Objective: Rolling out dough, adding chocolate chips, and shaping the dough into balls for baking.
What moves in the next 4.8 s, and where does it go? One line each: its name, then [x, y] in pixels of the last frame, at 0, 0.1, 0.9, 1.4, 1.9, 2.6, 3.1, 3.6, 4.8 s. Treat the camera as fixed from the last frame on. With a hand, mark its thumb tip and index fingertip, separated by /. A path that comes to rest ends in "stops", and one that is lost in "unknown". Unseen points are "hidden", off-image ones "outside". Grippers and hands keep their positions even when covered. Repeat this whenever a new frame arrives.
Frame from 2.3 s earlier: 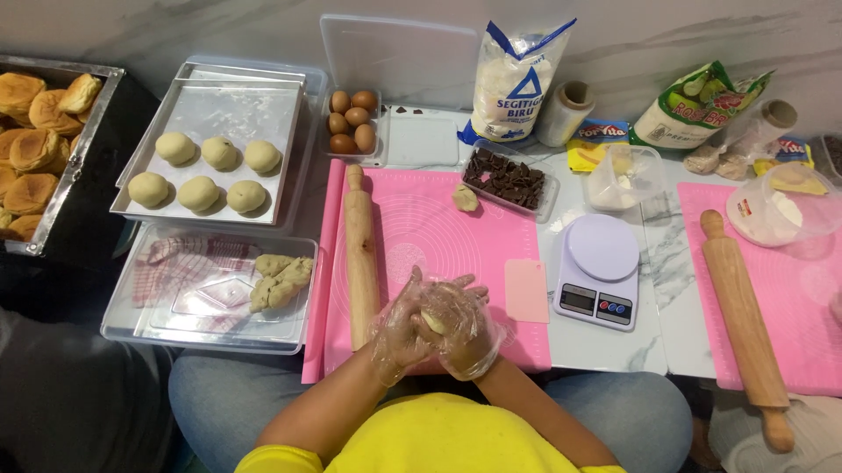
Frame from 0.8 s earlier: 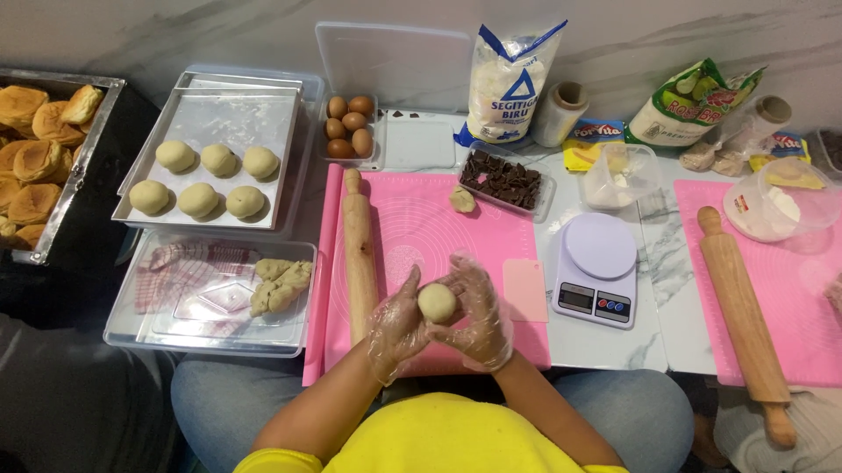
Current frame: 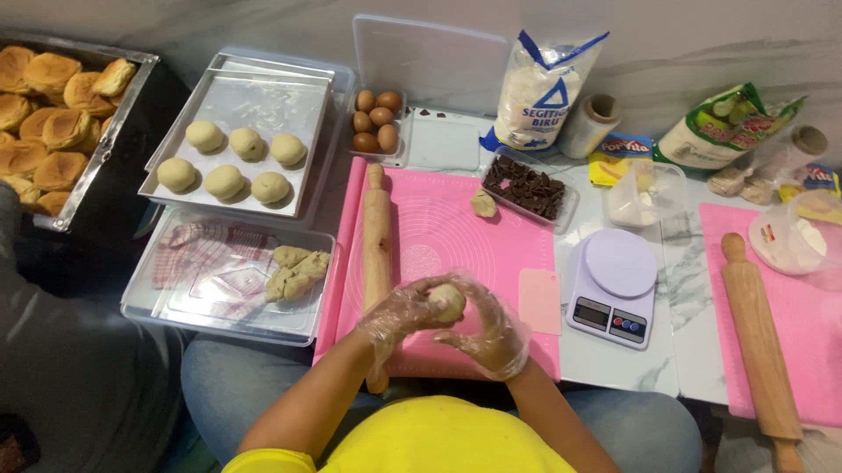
smooth round dough ball: [446, 302] [420, 279] [287, 94] [292, 93] [291, 104] stops
left hand: [442, 303]/[444, 274] [430, 284]/[425, 250] [310, 119]/[285, 86] [320, 124]/[298, 95] [314, 85]/[270, 36] [415, 295]/[402, 254] [418, 318]/[414, 274] [418, 319]/[413, 277] [412, 321]/[412, 283]
right hand: [430, 334]/[454, 277] [445, 325]/[469, 272] [489, 294]/[503, 272] [484, 292]/[496, 275] [487, 291]/[497, 274] [511, 270]/[529, 241] [474, 320]/[479, 290] [473, 316]/[477, 284] [466, 216]/[474, 196]

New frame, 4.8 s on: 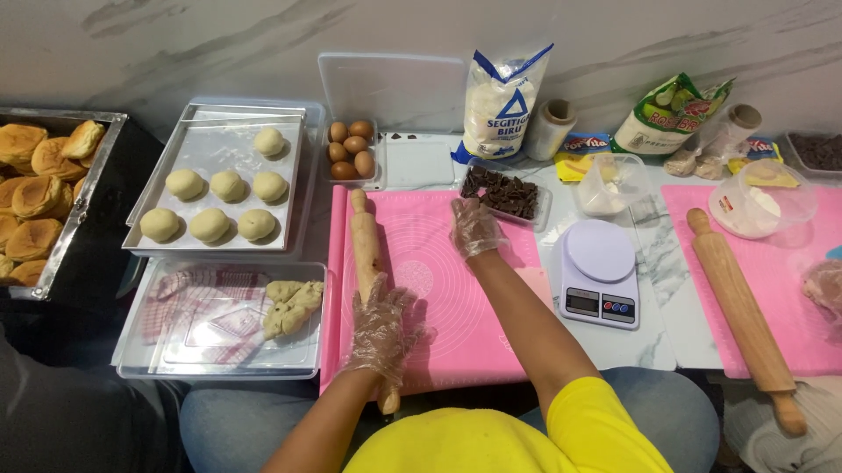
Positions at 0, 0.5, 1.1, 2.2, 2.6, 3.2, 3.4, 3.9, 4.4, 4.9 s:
small piece of dough: [464, 213] [503, 300] [506, 292] [520, 296] [504, 299] [481, 303] [482, 302] [479, 308] stops
left hand: [419, 335]/[414, 298] [424, 334]/[416, 296] [424, 335]/[417, 295] [474, 290]/[473, 276] [483, 277]/[486, 280] [477, 301]/[483, 283] [480, 304]/[487, 282] [476, 311]/[486, 287] [476, 310]/[483, 276] [471, 309]/[479, 266]
right hand: [454, 228]/[459, 208] [492, 292]/[504, 291] [475, 298]/[492, 292] [504, 278]/[499, 296] [491, 292]/[487, 289] [460, 318]/[466, 281] [466, 309]/[462, 281] [460, 317]/[462, 297] [455, 322]/[457, 302] [458, 321]/[461, 293]

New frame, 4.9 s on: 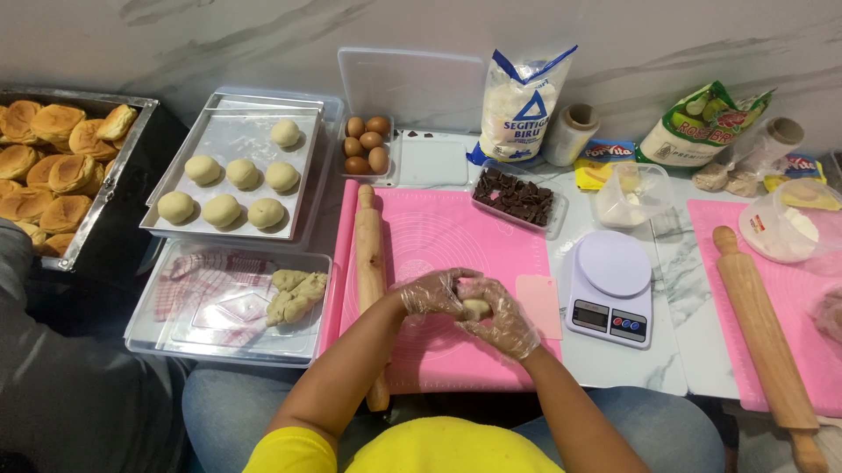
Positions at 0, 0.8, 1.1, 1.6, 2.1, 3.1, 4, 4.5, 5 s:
small piece of dough: [474, 310] [500, 304] [487, 300] [488, 298] [497, 312] [489, 299] [510, 316] [486, 283] [513, 290]
left hand: [467, 312]/[480, 269] [472, 304]/[474, 272] [474, 297]/[476, 277] [472, 281]/[478, 279] [475, 279]/[480, 283] [475, 298]/[475, 294] [472, 281]/[466, 282] stops
right hand: [453, 323]/[458, 295] [479, 297]/[485, 299] [467, 306]/[474, 289] [476, 295]/[487, 278] [494, 289]/[496, 296] [473, 290]/[481, 273] [540, 268]/[518, 304] [497, 281]/[497, 260] [516, 277]/[520, 261]

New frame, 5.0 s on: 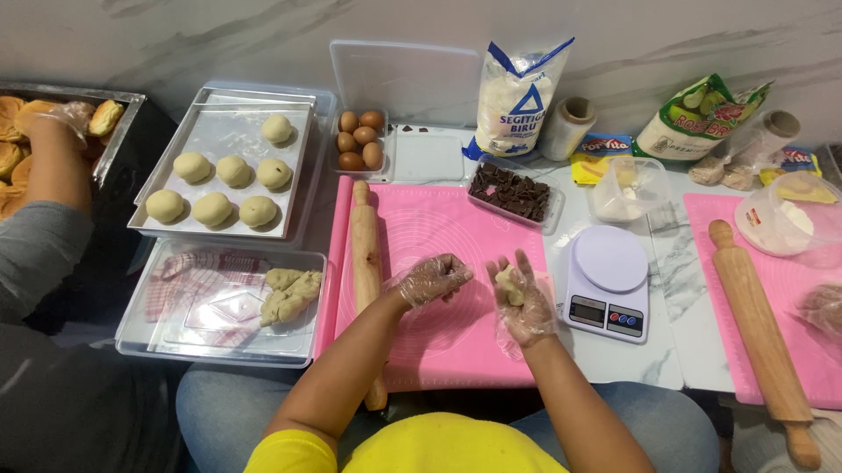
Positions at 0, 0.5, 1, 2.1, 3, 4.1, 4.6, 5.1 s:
small piece of dough: [510, 285] [515, 309] [497, 275] [501, 281] [519, 306] [518, 304] [499, 286] [512, 293]
right hand: [513, 272]/[517, 256] [541, 262]/[527, 297] [515, 266]/[503, 249] [522, 269]/[504, 261] [536, 263]/[520, 293] [537, 261]/[517, 289] [512, 267]/[501, 252] [526, 266]/[516, 275]

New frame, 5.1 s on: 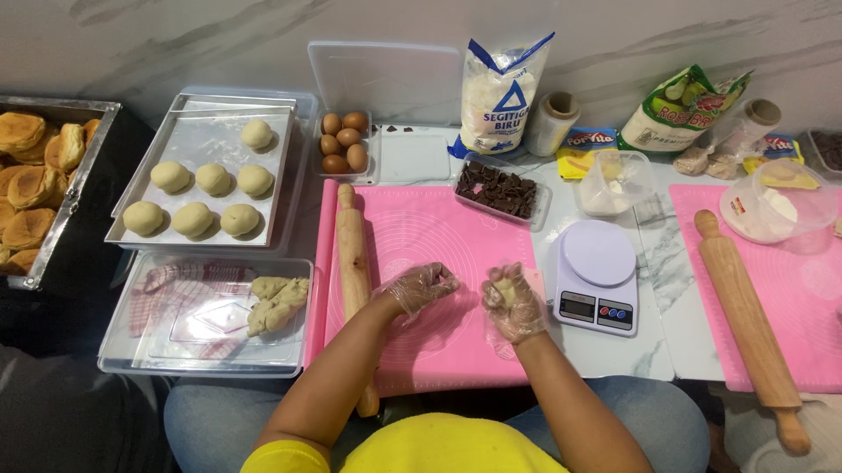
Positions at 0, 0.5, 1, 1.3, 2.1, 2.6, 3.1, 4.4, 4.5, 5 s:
small piece of dough: [501, 292] [491, 289] [505, 283] [504, 293] [463, 311] hidden hidden hidden hidden hidden
left hand: [456, 285]/[451, 282] [457, 286]/[451, 283] [457, 284]/[452, 282] [457, 284]/[451, 284] [437, 273]/[432, 269] [428, 264]/[428, 251] [394, 301]/[395, 270] stops
right hand: [514, 264]/[505, 273] [510, 265]/[488, 268] [508, 267]/[505, 258] [525, 259]/[507, 286] [445, 321]/[446, 290] [439, 282]/[449, 248] [440, 279]/[459, 245] [434, 288]/[455, 251] [441, 272]/[460, 241] [413, 301]/[431, 258]

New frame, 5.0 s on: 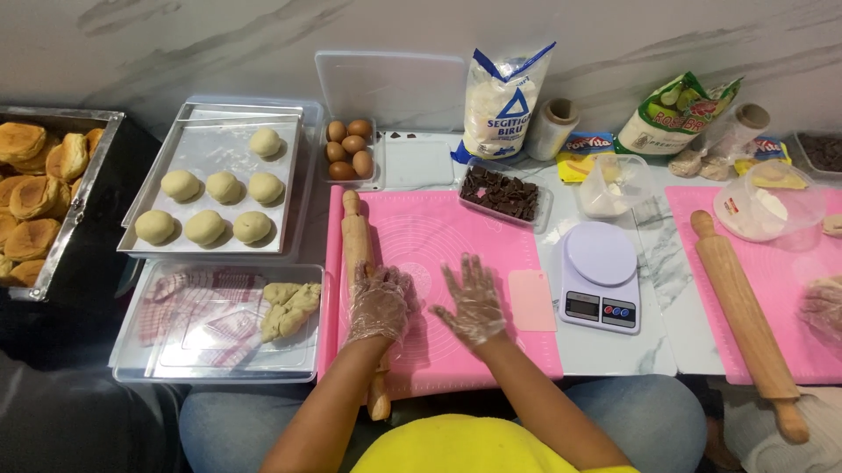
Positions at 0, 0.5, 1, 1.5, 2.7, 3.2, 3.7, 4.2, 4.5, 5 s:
small piece of dough: hidden hidden [467, 303] hidden hidden hidden hidden hidden hidden [471, 279]
right hand: [429, 304]/[444, 262] [429, 280]/[447, 241] [453, 306]/[462, 268] [410, 320]/[411, 279] [449, 273]/[463, 242] [444, 308]/[452, 270] [424, 302]/[443, 265] [459, 275]/[475, 241] [417, 303]/[432, 265] [448, 276]/[479, 240]

